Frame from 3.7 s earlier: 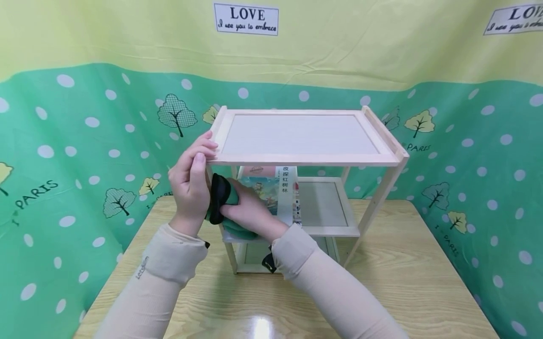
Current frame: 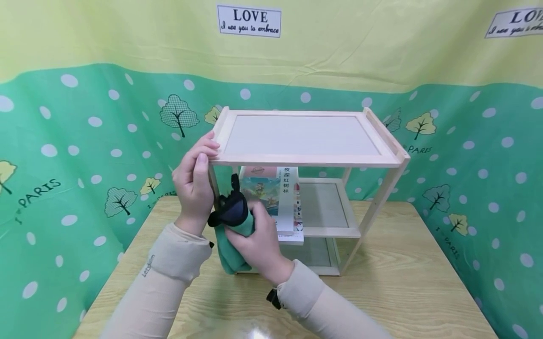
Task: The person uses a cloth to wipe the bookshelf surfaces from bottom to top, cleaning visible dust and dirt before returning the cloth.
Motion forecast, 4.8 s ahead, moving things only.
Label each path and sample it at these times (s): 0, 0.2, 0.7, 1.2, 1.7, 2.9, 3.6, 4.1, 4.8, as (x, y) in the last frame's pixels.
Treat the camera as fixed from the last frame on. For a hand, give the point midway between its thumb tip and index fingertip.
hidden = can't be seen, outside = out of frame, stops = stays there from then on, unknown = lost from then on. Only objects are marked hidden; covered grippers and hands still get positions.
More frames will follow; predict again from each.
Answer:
green cloth with black trim: (231, 231) (233, 240) (236, 256) (236, 268) (239, 283) (254, 284) (244, 267) (231, 265) (224, 263)
right hand: (227, 220) (227, 229) (230, 240) (229, 254) (229, 267) (248, 261) (249, 244) (233, 237) (219, 237)

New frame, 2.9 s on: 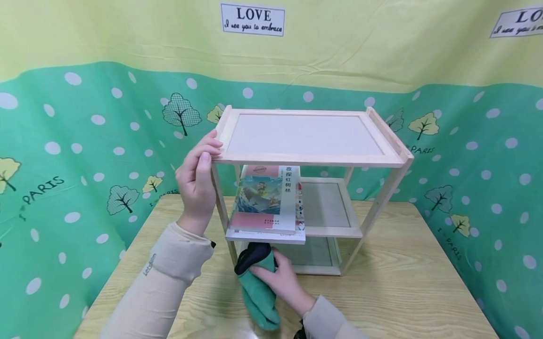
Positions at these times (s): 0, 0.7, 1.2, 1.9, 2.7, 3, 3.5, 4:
green cloth with black trim: (255, 282) (245, 266) (233, 263) (226, 262) (227, 264) (233, 268) (234, 268) (240, 271)
right hand: (250, 260) (250, 243) (235, 236) (220, 235) (222, 235) (224, 245) (223, 251) (228, 259)

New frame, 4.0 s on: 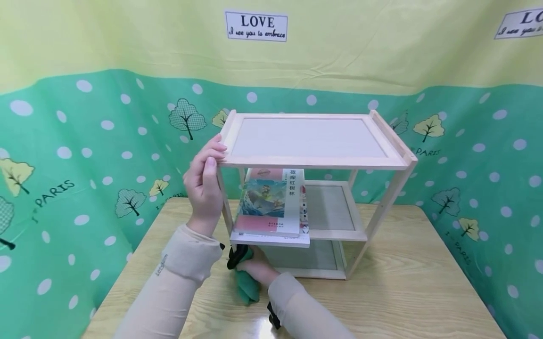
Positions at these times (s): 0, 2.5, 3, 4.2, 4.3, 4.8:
right hand: (233, 261) (233, 251) (232, 250) (230, 257) (230, 257) (235, 259)

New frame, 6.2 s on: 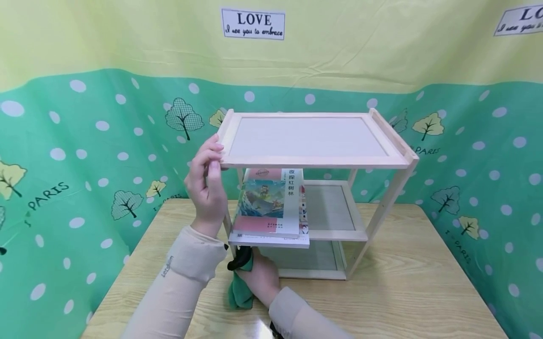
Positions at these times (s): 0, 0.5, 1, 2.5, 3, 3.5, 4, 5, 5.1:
right hand: (238, 262) (234, 254) (233, 247) (232, 243) (232, 256) stops

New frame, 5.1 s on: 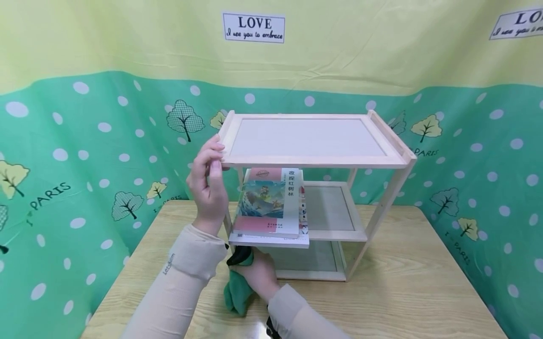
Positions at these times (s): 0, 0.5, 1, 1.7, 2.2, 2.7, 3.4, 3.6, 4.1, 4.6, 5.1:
right hand: (233, 259) (232, 258) (231, 243) (228, 252) (229, 258) (230, 261) (235, 262) (235, 263) (237, 263) (237, 256) (231, 247)

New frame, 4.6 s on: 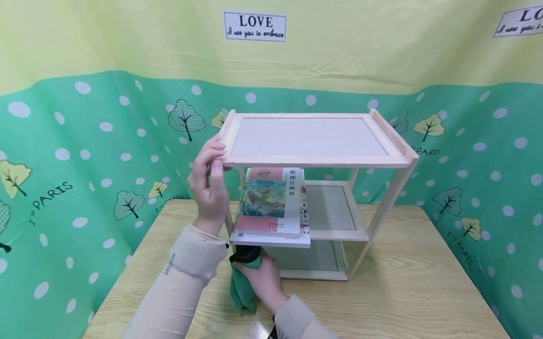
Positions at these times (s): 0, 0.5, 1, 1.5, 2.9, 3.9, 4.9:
green cloth with black trim: (243, 278) (238, 271) (237, 270) (238, 269) (245, 275) (246, 268) (243, 265)
right hand: (238, 255) (232, 247) (234, 241) (236, 240) (235, 263) (245, 248) (239, 249)

